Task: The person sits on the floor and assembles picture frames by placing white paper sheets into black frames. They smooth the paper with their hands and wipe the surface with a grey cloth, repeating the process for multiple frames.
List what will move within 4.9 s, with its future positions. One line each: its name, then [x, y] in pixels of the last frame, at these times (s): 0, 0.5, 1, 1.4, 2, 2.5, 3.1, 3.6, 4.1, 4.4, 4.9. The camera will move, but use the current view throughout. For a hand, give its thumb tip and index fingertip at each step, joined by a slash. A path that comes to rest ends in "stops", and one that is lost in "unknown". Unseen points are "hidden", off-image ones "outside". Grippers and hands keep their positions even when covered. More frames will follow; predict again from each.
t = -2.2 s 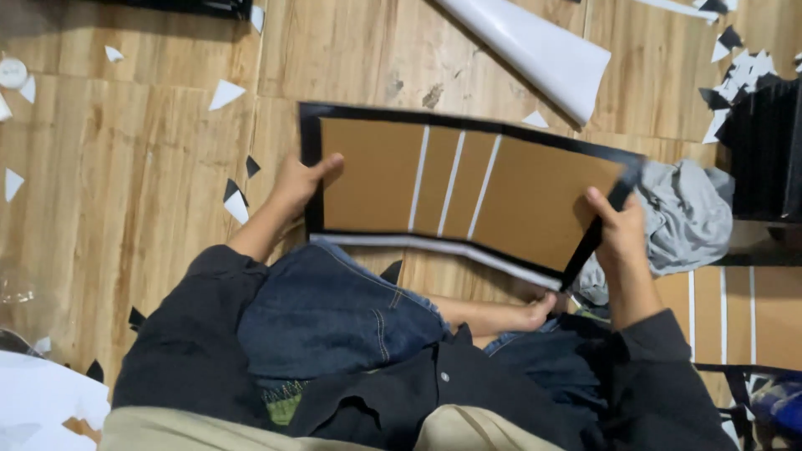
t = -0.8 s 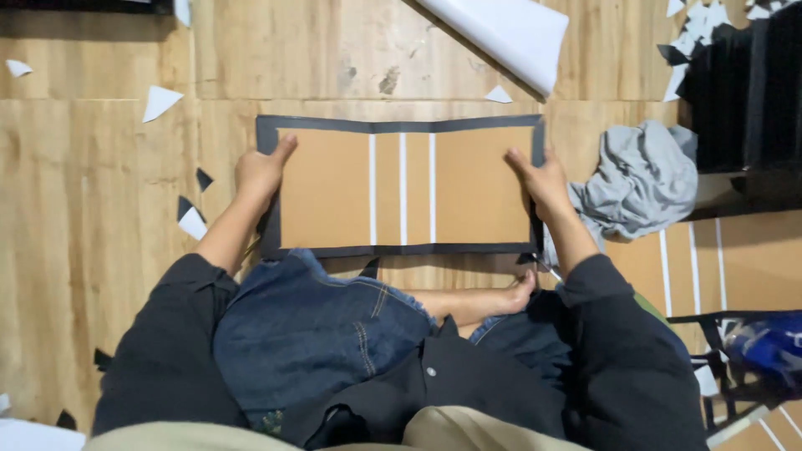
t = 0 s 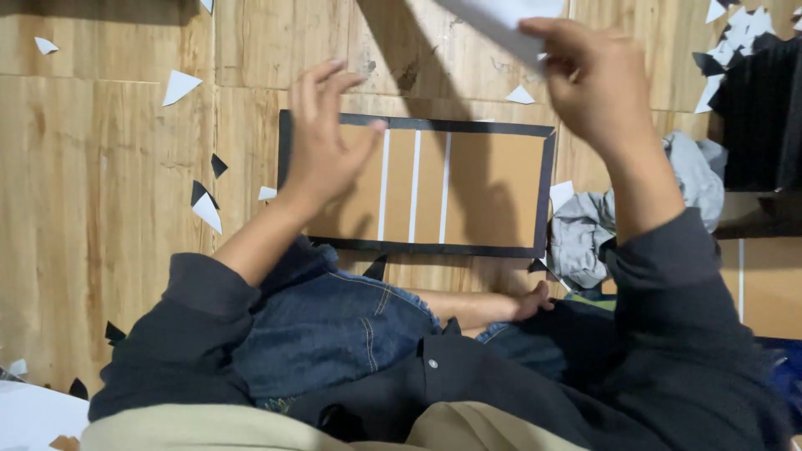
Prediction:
glossy white paper sheet: [495, 19] [418, 127] [461, 246] [537, 251] [423, 198] [415, 178] [414, 174] [414, 168] [413, 166] [416, 170] [421, 173]
left hand: [382, 121]/[360, 82] [432, 165]/[360, 105] [364, 125]/[334, 89] [240, 86]/[213, 67] [276, 155]/[265, 143] [279, 153]/[292, 128] [280, 153]/[295, 129] [281, 148]/[293, 122] [280, 145]/[293, 120] [332, 149]/[336, 133] [407, 155]/[423, 135]
right hand: [563, 68]/[527, 22] [461, 127]/[505, 162] [566, 243]/[561, 254] [776, 359]/[767, 300] [569, 193]/[576, 166] [546, 172]/[548, 144] [546, 172]/[546, 142] [544, 170]/[545, 140] [544, 169]/[544, 140] [541, 172]/[544, 144] [414, 225]/[412, 190]

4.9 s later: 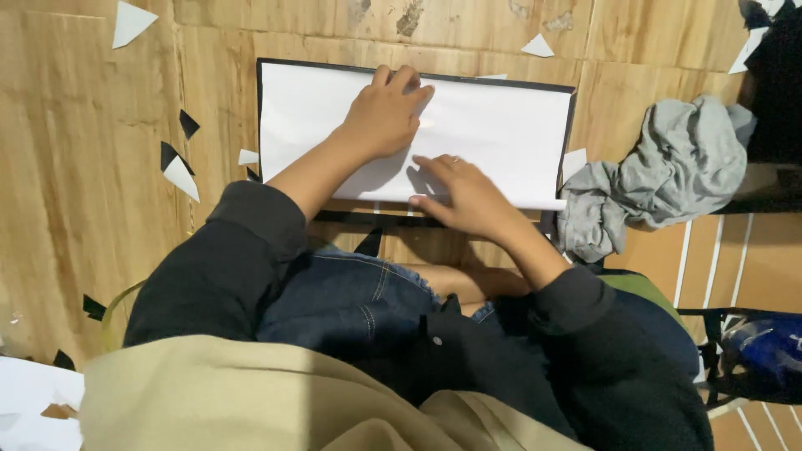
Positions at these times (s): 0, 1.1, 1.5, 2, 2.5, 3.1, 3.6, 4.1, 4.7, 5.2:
glossy white paper sheet: [426, 138] [445, 178] [406, 189] [305, 249] stops
grey cloth: [670, 165] [670, 165] [670, 165] [670, 165] [703, 153] [432, 133] [551, 141] [525, 151] [528, 166] [492, 153]
left hand: [410, 115]/[429, 91] [417, 143]/[421, 101] [364, 148]/[349, 95] [329, 213]/[338, 168] [319, 202]/[317, 153] [315, 193]/[308, 143] [305, 187]/[283, 140] stops
right hand: [418, 199]/[415, 158] [399, 132]/[408, 88] [494, 154]/[532, 118] [558, 162]/[603, 137] [710, 182]/[721, 138] [356, 137]/[344, 105] [502, 160]/[523, 122] [445, 135]/[463, 107] [442, 205]/[451, 182] [408, 148]/[415, 121]

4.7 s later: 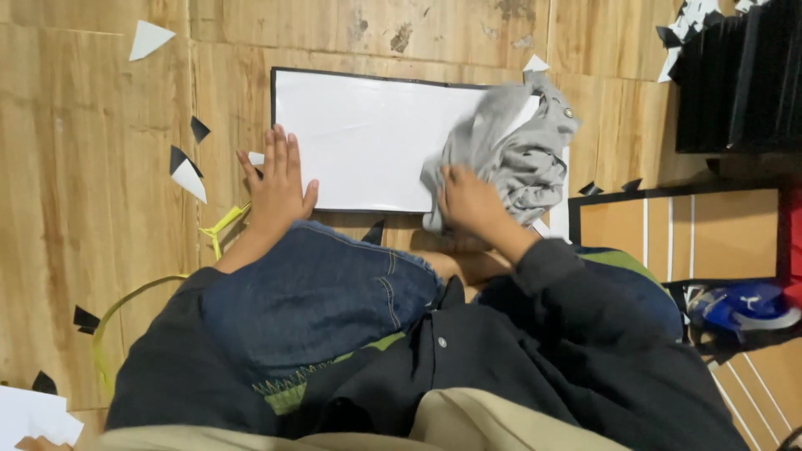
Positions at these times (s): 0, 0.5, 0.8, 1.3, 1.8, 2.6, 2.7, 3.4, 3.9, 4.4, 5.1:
grey cloth: [508, 157] [476, 146] [480, 168] [482, 151] [483, 152] [727, 138] [730, 115] [386, 188] [355, 139] [507, 152] [675, 110]
left hand: [315, 181]/[292, 137] [316, 184]/[293, 138] [315, 186]/[292, 139] [325, 187]/[289, 139] [326, 186]/[291, 137] [331, 195]/[289, 136] [333, 202]/[288, 135] [279, 167]/[247, 130] [307, 175]/[282, 133] [310, 179]/[292, 135] [285, 187]/[289, 131]
right hand: [438, 191]/[443, 172] [407, 138]/[410, 117] [398, 208]/[389, 189] [401, 128]/[412, 105] [406, 126]/[419, 102] [640, 69]/[643, 82] [599, 62]/[603, 71] [312, 201]/[300, 164] [295, 113]/[298, 80] [512, 129]/[527, 102] [772, 108]/[773, 94]

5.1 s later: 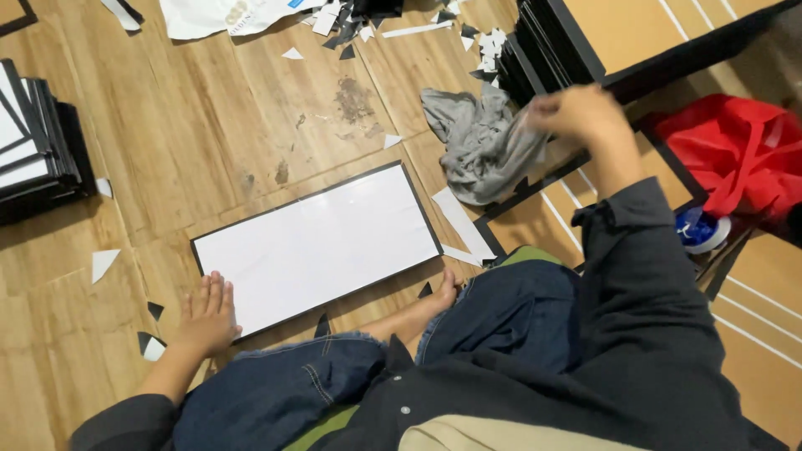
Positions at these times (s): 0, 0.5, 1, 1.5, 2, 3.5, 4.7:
black-edged cardboard panel: [683, 23] [668, 42] [468, 159] [309, 252] [328, 258] [331, 281] [331, 281]
glossy white paper sheet: hidden hidden hidden hidden hidden [348, 152] [229, 238]
left hand: [237, 327]/[225, 284] [230, 319]/[228, 281] [222, 277]/[213, 256] [223, 274]/[206, 274] [229, 275]/[193, 265] [255, 272]/[220, 239] [265, 251]/[215, 221]
right hand: [530, 116]/[537, 102] [603, 76]/[625, 71] unknown

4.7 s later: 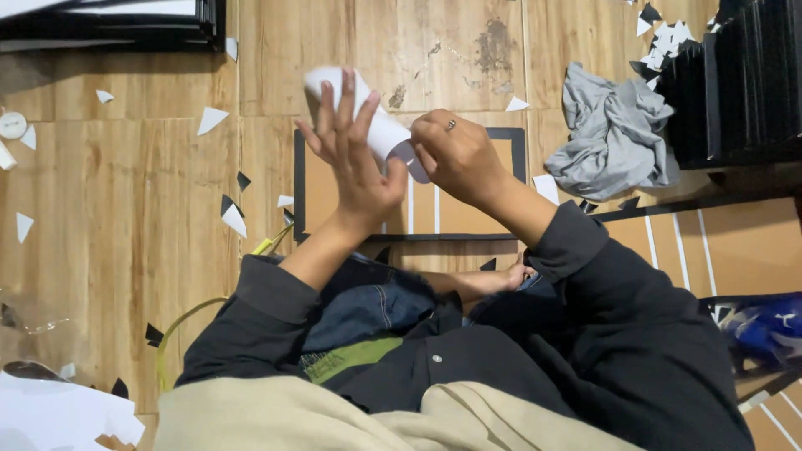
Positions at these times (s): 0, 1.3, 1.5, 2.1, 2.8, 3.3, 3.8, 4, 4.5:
glossy white paper sheet: [373, 123] [414, 158] [438, 163] [452, 180] [417, 194] [410, 176] stops
left hand: [395, 150]/[375, 99] [261, 91]/[201, 72] [278, 97]/[237, 90] [320, 108]/[327, 84] [308, 160]/[302, 154] [311, 148]/[307, 135] stops
right hand: [417, 134]/[418, 133] [574, 201]/[553, 162] [586, 148]/[591, 140] [576, 191]/[581, 180] [526, 179]/[526, 165] [522, 153]/[521, 138] stops

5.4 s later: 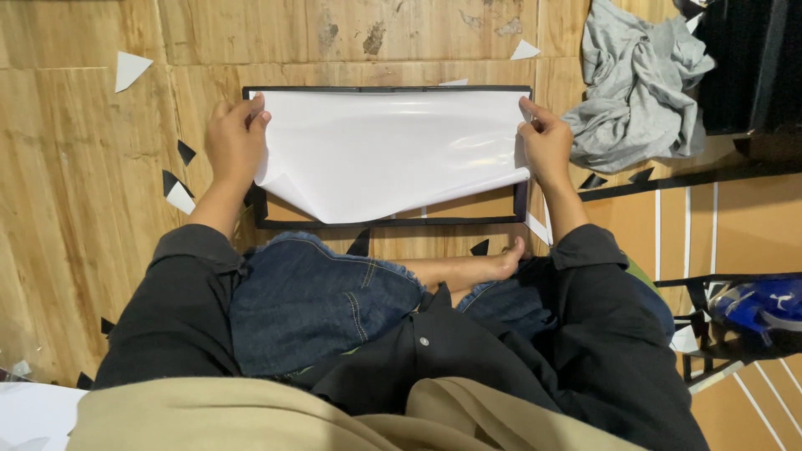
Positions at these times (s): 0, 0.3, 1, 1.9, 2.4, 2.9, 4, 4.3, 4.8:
grey cloth: [639, 88] [639, 88] [639, 88] [639, 88] [650, 98] [377, 184] [371, 174] [457, 196] [467, 187]
glossy white paper sheet: [391, 150] [389, 156] [388, 152] [383, 154] [375, 162] stops
left hand: [264, 115]/[259, 104] [375, 112]/[381, 106] [382, 124]/[403, 102] [319, 133]/[302, 94] [324, 218]/[309, 144] [319, 232]/[301, 155] [308, 226]/[276, 154] stops
right hand: [525, 126]/[525, 100] [520, 128]/[524, 103] [393, 212]/[390, 211] [463, 126]/[488, 94] [691, 91]/[704, 90] [309, 184]/[305, 137] [373, 148]/[404, 105] [458, 209]/[443, 198] [448, 169]/[470, 142]

